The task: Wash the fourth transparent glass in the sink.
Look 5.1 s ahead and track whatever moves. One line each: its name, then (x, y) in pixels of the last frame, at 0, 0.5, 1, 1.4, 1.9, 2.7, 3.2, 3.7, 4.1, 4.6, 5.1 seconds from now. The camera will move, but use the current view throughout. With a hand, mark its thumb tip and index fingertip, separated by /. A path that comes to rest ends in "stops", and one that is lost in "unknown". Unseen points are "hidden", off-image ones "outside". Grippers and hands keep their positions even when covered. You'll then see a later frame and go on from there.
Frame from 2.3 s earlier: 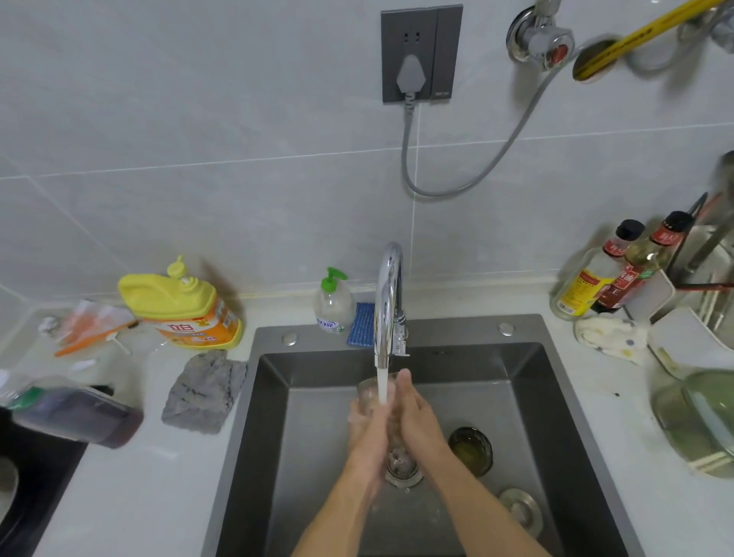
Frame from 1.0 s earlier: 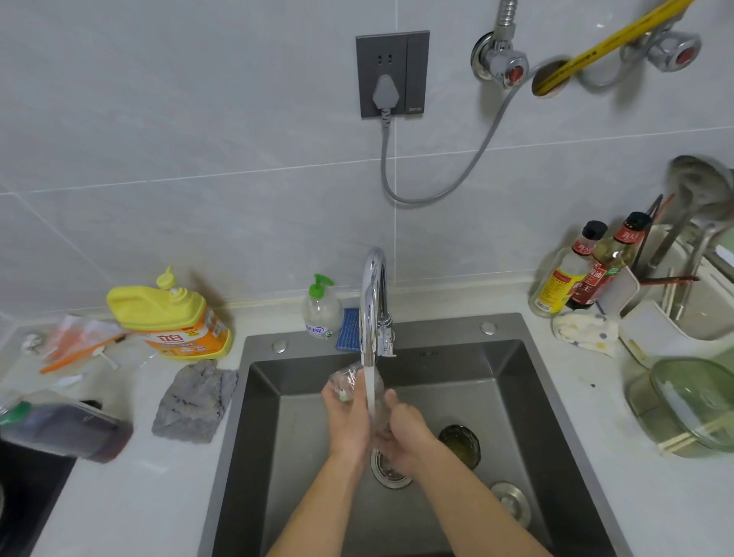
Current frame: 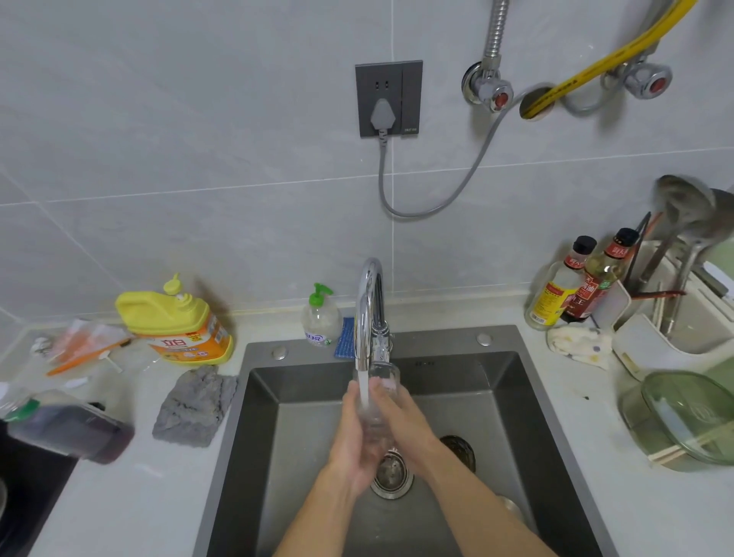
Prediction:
transparent drinking glass: (377, 400) (366, 408) (364, 407) (359, 406) (382, 417) (372, 413) (361, 416) stops
left hand: (366, 388)/(398, 395) (353, 389)/(376, 396) (355, 389)/(371, 396) (355, 383)/(355, 391) (366, 398)/(382, 410) (352, 393)/(381, 418) (351, 397)/(374, 416) (352, 392)/(380, 413) (352, 390)/(378, 408) (346, 389)/(376, 410) (351, 394)/(379, 413)
right hand: (367, 379)/(367, 384) (364, 385)/(379, 408) (351, 398)/(353, 426) (351, 416)/(353, 439) (354, 421)/(351, 435) (350, 432)/(367, 453) (343, 413)/(346, 440) (356, 435)/(358, 446) (349, 420)/(351, 443) (353, 436)/(352, 449) (357, 419)/(367, 445)

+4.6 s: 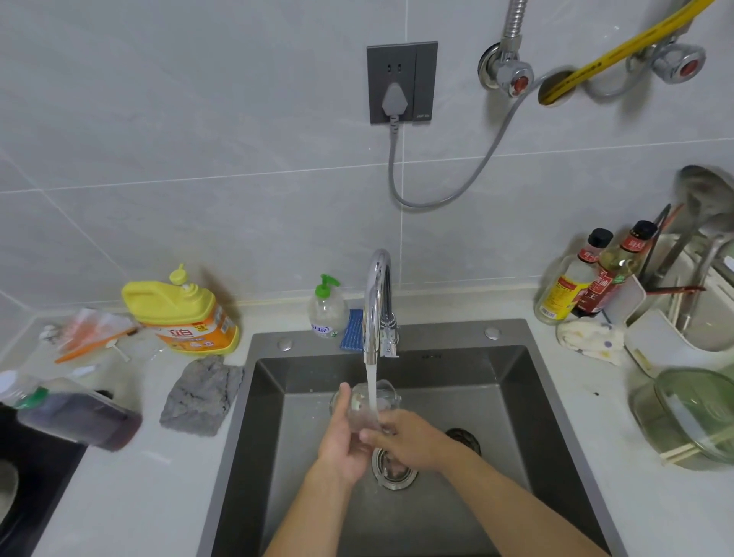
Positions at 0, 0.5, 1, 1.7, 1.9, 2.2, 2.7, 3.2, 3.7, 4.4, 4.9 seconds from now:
transparent drinking glass: (367, 409) (369, 410) (368, 413) (377, 435) (377, 429) (380, 428) (374, 414) (362, 411) (367, 404) (379, 407) (379, 416)
left hand: (353, 382)/(383, 403) (358, 387)/(386, 406) (352, 394)/(376, 412) (364, 421)/(388, 439) (357, 401)/(384, 418) (362, 391)/(397, 419) (368, 391)/(385, 395) (354, 392)/(382, 405) (363, 384)/(387, 401) (360, 385)/(387, 409) (368, 377)/(377, 393)
right hand: (360, 430)/(359, 442) (364, 413)/(373, 438) (355, 417)/(362, 440) (361, 409)/(372, 395) (365, 387)/(383, 394) (375, 382)/(383, 382) (377, 376)/(388, 407) (364, 404)/(361, 433) (365, 402)/(356, 418) (364, 413)/(371, 429) (391, 378)/(380, 387)

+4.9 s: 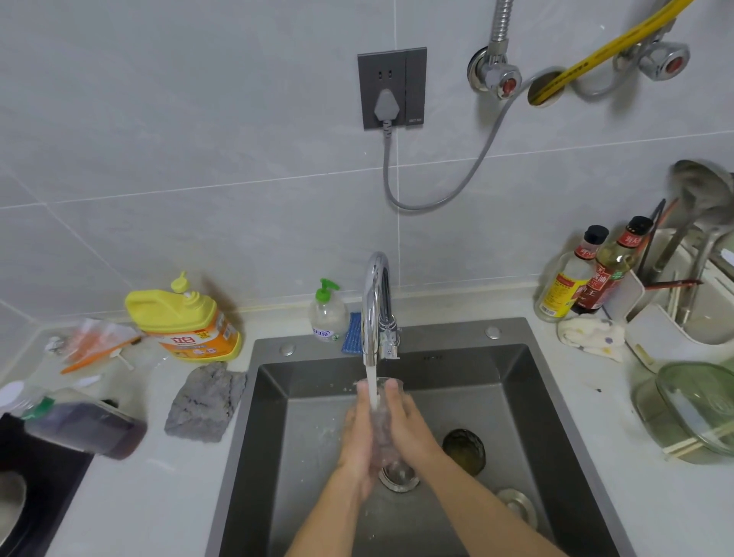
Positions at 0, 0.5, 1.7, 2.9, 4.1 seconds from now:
transparent drinking glass: (381, 418) (369, 408) (365, 411) (379, 425) (374, 421)
left hand: (368, 379)/(379, 395) (350, 388)/(390, 401) (369, 382)/(394, 406) (377, 383)/(381, 402) (351, 384)/(387, 397)
right hand: (391, 380)/(382, 389) (361, 409)/(367, 379) (362, 416)/(358, 443) (378, 383)/(382, 401) (381, 385)/(364, 388)

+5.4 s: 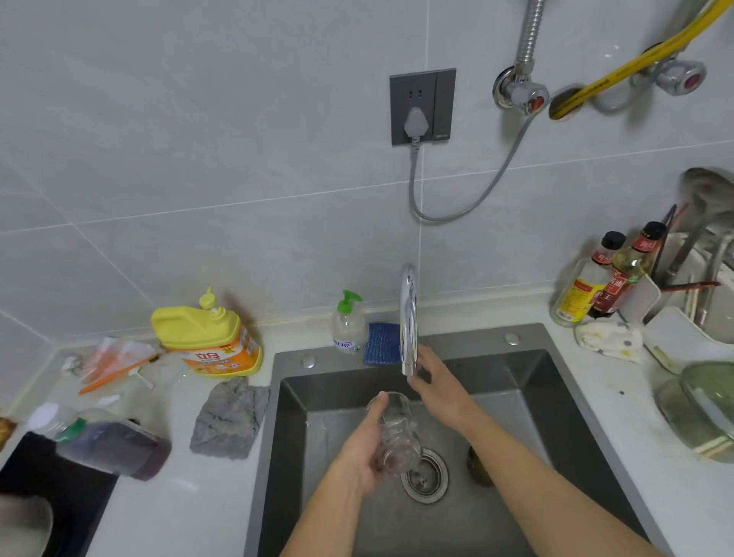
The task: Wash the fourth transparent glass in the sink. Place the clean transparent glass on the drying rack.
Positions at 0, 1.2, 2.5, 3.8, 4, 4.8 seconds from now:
transparent drinking glass: (395, 433) (498, 459) hidden hidden hidden hidden
left hand: (392, 395)/(413, 432) (548, 486)/(490, 425) unknown
right hand: (409, 379)/(407, 345) (520, 460)/(512, 426) unknown

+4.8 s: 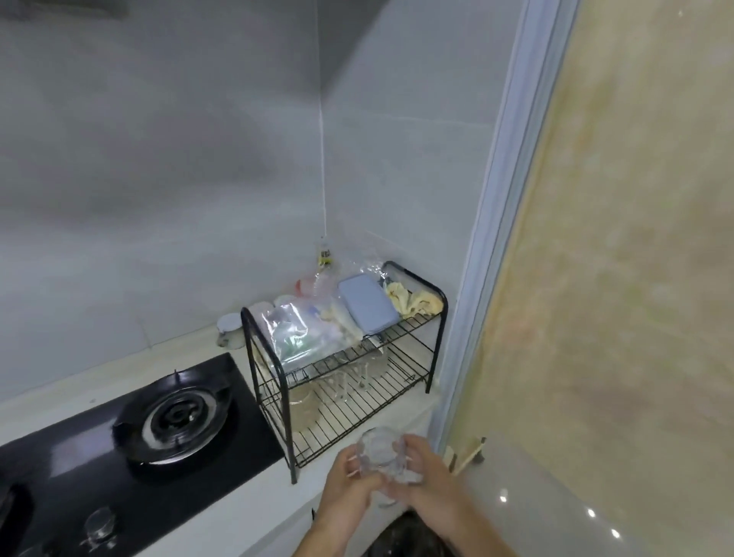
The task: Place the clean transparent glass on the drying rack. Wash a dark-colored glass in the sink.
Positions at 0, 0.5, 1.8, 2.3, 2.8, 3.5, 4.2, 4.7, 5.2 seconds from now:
transparent drinking glass: (382, 459) (362, 405) (336, 411) (335, 401) (340, 389) hidden hidden hidden hidden
left hand: (390, 489)/(377, 451) (366, 420)/(351, 404) (320, 416)/(322, 413) (325, 407)/(315, 408) (299, 468)/(289, 458) unknown
right hand: (377, 492)/(394, 451) (360, 423)/(365, 389) (329, 396)/(345, 400) (338, 397)/(345, 391) (323, 423)/(328, 406) outside unknown

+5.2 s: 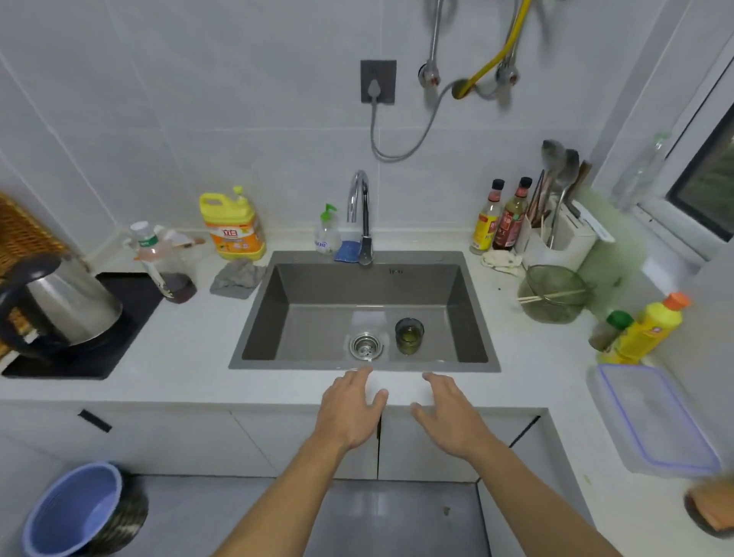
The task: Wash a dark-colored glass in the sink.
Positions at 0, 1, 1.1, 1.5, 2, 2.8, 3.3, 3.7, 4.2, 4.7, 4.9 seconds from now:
dark-colored drinking glass: (409, 335) (409, 335) (411, 331) (410, 337) (402, 324) (349, 280) (346, 278) (350, 276) (353, 278) stops
left hand: (382, 386)/(369, 363) (404, 335)/(396, 311) (409, 338)/(396, 312) (402, 344)/(398, 327) (395, 333)/(399, 318) (361, 284)/(353, 276) (355, 271)/(352, 276) (349, 262)/(353, 278) (347, 260)/(357, 276) (348, 271)/(360, 284) (343, 270)/(361, 282)
right hand: (413, 402)/(425, 374) (414, 338)/(433, 310) (407, 339)/(426, 316) (407, 342)/(416, 324) (397, 333)/(403, 314) (356, 259)/(365, 259) (362, 256)/(364, 252) (343, 256)/(356, 269) (352, 262)/(365, 271) (351, 272)/(367, 270) (365, 264)/(360, 280)

